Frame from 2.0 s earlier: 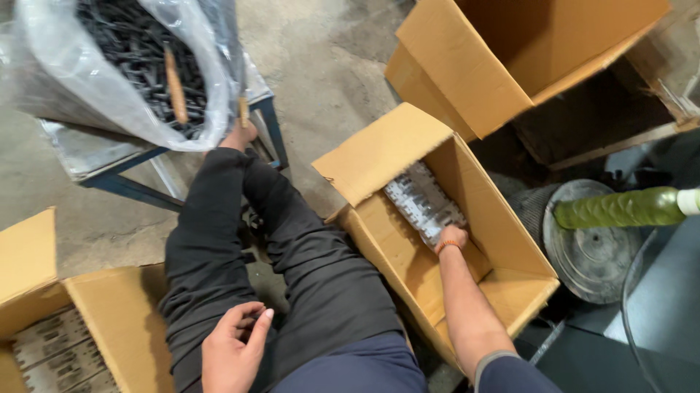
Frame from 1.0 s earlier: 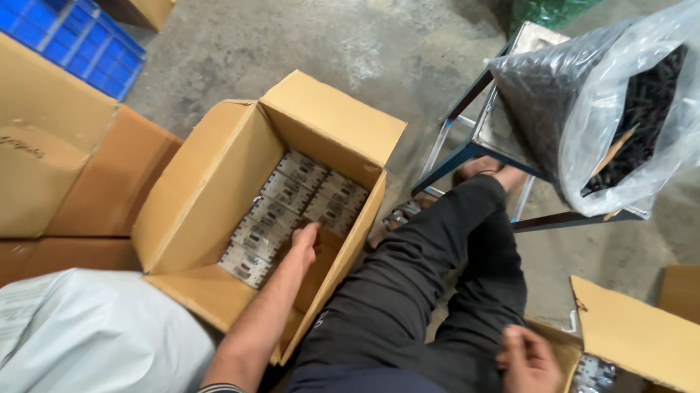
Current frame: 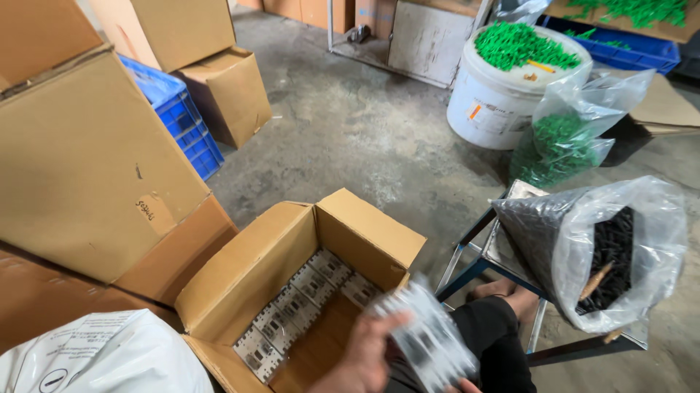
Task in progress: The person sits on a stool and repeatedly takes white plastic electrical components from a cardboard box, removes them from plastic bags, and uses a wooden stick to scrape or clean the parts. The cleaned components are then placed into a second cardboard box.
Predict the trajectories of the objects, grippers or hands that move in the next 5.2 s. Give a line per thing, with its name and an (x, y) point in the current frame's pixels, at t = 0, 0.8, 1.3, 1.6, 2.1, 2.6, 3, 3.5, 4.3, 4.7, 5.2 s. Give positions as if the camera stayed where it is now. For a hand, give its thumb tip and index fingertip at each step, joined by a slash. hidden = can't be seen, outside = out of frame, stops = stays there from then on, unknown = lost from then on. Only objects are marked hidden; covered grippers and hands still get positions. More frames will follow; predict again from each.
white plastic electrical component: (427, 338) outside outside outside outside outside outside outside outside outside (483, 391)
small clear plastic bag: (425, 334) outside outside (495, 392) outside outside outside outside outside outside outside
left hand: (404, 318)/(404, 304) (472, 390)/(471, 378) (462, 375)/(462, 360) (465, 371)/(464, 358) (473, 378)/(473, 361) outside/(472, 371) (466, 392)/(471, 366) outside/(474, 368) (472, 385)/(476, 366) (463, 350)/(473, 366) (449, 334)/(452, 334)
right hand: (495, 381)/(486, 364) outside outside outside outside outside outside outside outside outside outside

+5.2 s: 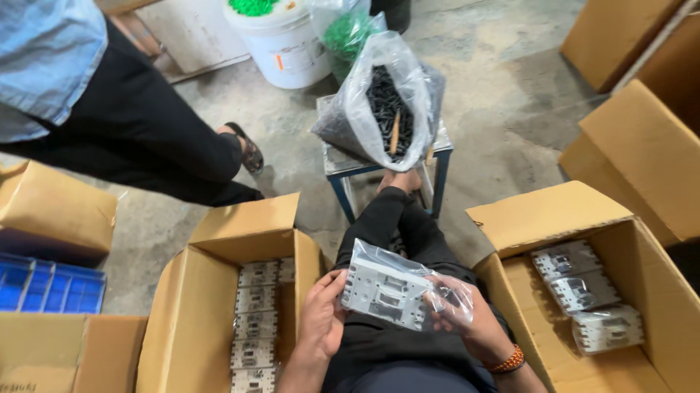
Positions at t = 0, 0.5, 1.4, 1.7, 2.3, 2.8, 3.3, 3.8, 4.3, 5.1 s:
white plastic electrical component: (387, 295) (404, 302) (420, 290) (416, 288) (368, 295) (368, 291) (366, 294) (363, 294) (370, 290) (374, 288)
small clear plastic bag: (402, 288) (374, 286) (355, 278) (354, 276) (389, 283) (387, 282) (383, 284) (381, 282) (383, 279) (362, 262)
small black plastic pin: hidden hidden hidden hidden hidden hidden hidden (413, 137) (400, 266) (389, 293)
left hand: (342, 274)/(347, 272) (316, 270)/(321, 272) (310, 280)/(315, 264) (310, 277)/(337, 264) (353, 287)/(379, 268) (357, 286)/(377, 265) (355, 285)/(377, 269) (352, 284)/(374, 267) (360, 278)/(381, 265) (371, 281)/(383, 267)
right hand: (427, 299)/(417, 285) (445, 303)/(436, 291) (471, 289)/(455, 287) (464, 290)/(447, 286) (412, 297)/(403, 285) (404, 187)/(403, 182) (413, 155)/(407, 149) (416, 139)/(417, 135) (414, 263)/(411, 259) (395, 289)/(399, 285)

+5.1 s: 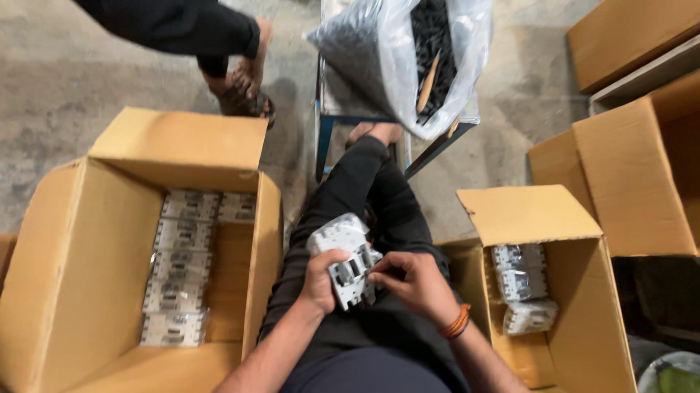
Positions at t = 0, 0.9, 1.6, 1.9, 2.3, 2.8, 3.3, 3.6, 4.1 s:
white plastic electrical component: (347, 263) (341, 253) (343, 259) (348, 263) (356, 258) (350, 260) (336, 260) (346, 261) (381, 270)
small clear plastic bag: (336, 231) (330, 222) (334, 230) (346, 237) (361, 246) (347, 232) (323, 232) (331, 231) (369, 239)
wooden stick tool with metal tip: (428, 83) (417, 224) (395, 286) (390, 285) (392, 293) (411, 273) (437, 103) stops
left hand: (345, 257)/(359, 239) (336, 246)/(355, 233) (341, 253)/(353, 235) (350, 264)/(357, 238) (357, 277)/(365, 251) (348, 265)/(356, 238) (330, 257)/(346, 233) (338, 258)/(355, 234) (377, 277)/(322, 200)
right hand: (375, 270)/(378, 265) (424, 233)/(415, 224) (393, 288)/(392, 272) (392, 295)/(389, 280) (403, 293)/(393, 305) (428, 280)/(419, 279) (443, 129)/(456, 97) (400, 266)/(397, 239) (410, 296)/(403, 271)

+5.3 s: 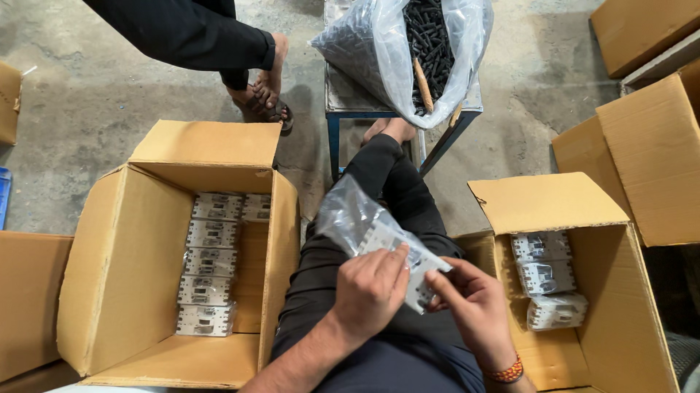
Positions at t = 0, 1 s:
white plastic electrical component: (407, 265) (418, 275)
small clear plastic bag: (363, 227) (418, 268)
left hand: (405, 261)/(405, 243) (424, 322)/(421, 272)
right hand: (429, 275)/(427, 258) (433, 249)/(417, 253)

